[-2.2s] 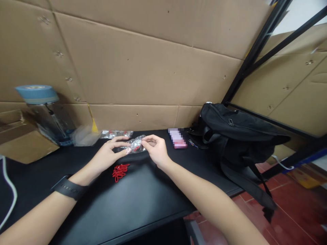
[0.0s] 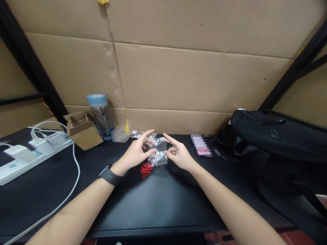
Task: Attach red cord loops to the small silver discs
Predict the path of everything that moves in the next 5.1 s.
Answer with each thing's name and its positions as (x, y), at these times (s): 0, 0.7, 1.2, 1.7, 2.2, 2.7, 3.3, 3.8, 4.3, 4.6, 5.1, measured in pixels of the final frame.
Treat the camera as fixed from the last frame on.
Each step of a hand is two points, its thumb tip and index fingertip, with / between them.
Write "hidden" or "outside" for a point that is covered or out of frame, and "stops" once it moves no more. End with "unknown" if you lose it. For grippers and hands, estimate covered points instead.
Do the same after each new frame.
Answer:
small clear plastic bag: (158, 151) (141, 142) (127, 132) (124, 130) (126, 133) stops
left hand: (156, 151)/(155, 132) (136, 141)/(137, 140) (125, 136)/(126, 131) (122, 133)/(121, 133) (122, 137)/(125, 136) (121, 138)/(120, 140) (137, 141)/(139, 139) (152, 157)/(155, 156) (154, 155)/(156, 149) (153, 154)/(154, 150) (151, 152)/(152, 150)
right hand: (167, 153)/(165, 134) (165, 156)/(161, 150) (162, 159)/(159, 154) (163, 160)/(158, 154) (163, 161)/(158, 155) (163, 161)/(158, 156) (162, 164)/(155, 156) (159, 165)/(153, 156) (157, 166)/(156, 158) (156, 167)/(154, 161) (160, 162)/(160, 162)

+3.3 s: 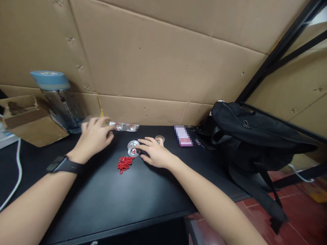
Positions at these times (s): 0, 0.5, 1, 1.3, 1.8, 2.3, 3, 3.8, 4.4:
small silver disc: (134, 152) (133, 153) (134, 154) (135, 155) (140, 155) (137, 147) (137, 144) (141, 138) (156, 139)
red cord loop: hidden hidden hidden hidden hidden (142, 145) (140, 144) (130, 148) (126, 160)
left hand: (113, 134)/(116, 131) (131, 150)/(135, 149) (133, 148)/(136, 142) (132, 147)/(135, 142) (130, 145)/(133, 142) (137, 148)/(139, 146) (139, 146)/(139, 147) (128, 148)/(127, 149) (128, 160)/(126, 159)
right hand: (143, 156)/(134, 149) (138, 158)/(133, 149) (137, 160)/(135, 151) (136, 160)/(134, 154) (140, 155)/(140, 155) (139, 145)/(141, 146) (134, 153)/(139, 145) (139, 147)/(141, 136) (155, 142)/(155, 138)

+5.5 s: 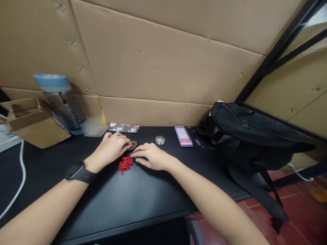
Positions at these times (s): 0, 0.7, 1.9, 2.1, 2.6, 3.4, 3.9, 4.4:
small silver disc: (133, 145) (130, 140) (138, 142) (139, 143) (157, 137) (158, 140) (156, 137) (161, 132)
red cord loop: hidden hidden (141, 143) (140, 143) (130, 158) (129, 160) hidden hidden
left hand: (131, 145)/(130, 146) (129, 141)/(127, 144) (135, 143)/(138, 142) (135, 142)/(136, 143) (130, 156)/(127, 157) (129, 158)/(126, 160) (130, 157)/(127, 158) (124, 146)/(122, 148)
right hand: (137, 160)/(132, 157) (142, 151)/(137, 153) (136, 153)/(136, 136) (137, 153)/(137, 138) (157, 140)/(159, 134) (161, 143)/(160, 139) (158, 141)/(156, 140) (161, 135)/(160, 133)

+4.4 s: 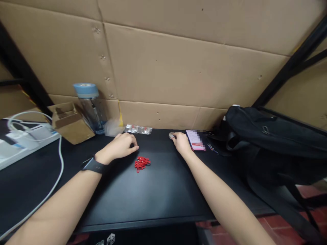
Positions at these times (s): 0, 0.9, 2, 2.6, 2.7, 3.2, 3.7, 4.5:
small clear plastic bag: (145, 130) (152, 135) (156, 140) (164, 139) (164, 139) (158, 137) (156, 142) (155, 140)
left hand: (137, 147)/(135, 149) (148, 136)/(151, 134) (145, 139)/(147, 132) (153, 144)/(153, 139) (153, 142)/(153, 136) (154, 141)/(152, 132) (153, 138)/(147, 128) (150, 139)/(153, 136)
right hand: (172, 138)/(171, 136) (161, 145)/(159, 138) (166, 138)/(163, 139) (171, 131)/(169, 133) (172, 131)/(170, 132) (161, 141)/(168, 131) (159, 142)/(157, 137) (158, 145)/(159, 132)

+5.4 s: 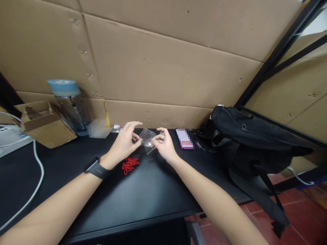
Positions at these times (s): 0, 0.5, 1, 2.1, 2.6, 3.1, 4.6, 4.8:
small clear plastic bag: (148, 141) (149, 140) (125, 126) (106, 128) (104, 127) hidden (99, 128) (99, 128)
small silver disc: hidden hidden (149, 142) (149, 142) (149, 142) (149, 142) (163, 132) (163, 133)
left hand: (142, 139)/(143, 125) (142, 138)/(146, 131) (118, 129)/(121, 117) (102, 128)/(104, 125) (100, 131)/(102, 131) (117, 132)/(121, 130) (130, 160)/(133, 158) (133, 154)/(133, 155)
right hand: (153, 140)/(158, 131) (153, 139)/(159, 131) (153, 137)/(158, 132) (157, 137)/(162, 132) (154, 140)/(156, 133) (150, 146)/(147, 138) (164, 134)/(164, 132) (165, 136)/(163, 133)

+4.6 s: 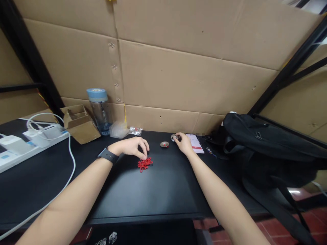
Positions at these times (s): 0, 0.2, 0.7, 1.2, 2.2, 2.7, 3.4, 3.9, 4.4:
small clear plastic bag: (135, 131) (135, 131) (135, 131) (135, 131) (135, 131) (135, 131) (152, 144) (153, 143) (157, 146)
small silver disc: (165, 144) (165, 144) (162, 146) (157, 150) (175, 137) stops
red cord loop: (166, 144) (166, 144) (163, 149) (156, 155) (147, 162) hidden hidden hidden hidden
left hand: (146, 160)/(148, 158) (148, 154)/(148, 156) (152, 142)/(156, 141) (156, 150)/(155, 152) (145, 164)/(146, 163) (140, 143)/(143, 139) (151, 143)/(151, 142) (153, 139)/(151, 142) (157, 137)/(157, 141)
right hand: (176, 139)/(175, 137) (176, 141)/(174, 138) (163, 145)/(161, 146) (159, 151)/(158, 152) (178, 135)/(177, 135) (174, 138)/(172, 137) (163, 148)/(159, 143) (163, 149)/(158, 149) (163, 142)/(162, 141)

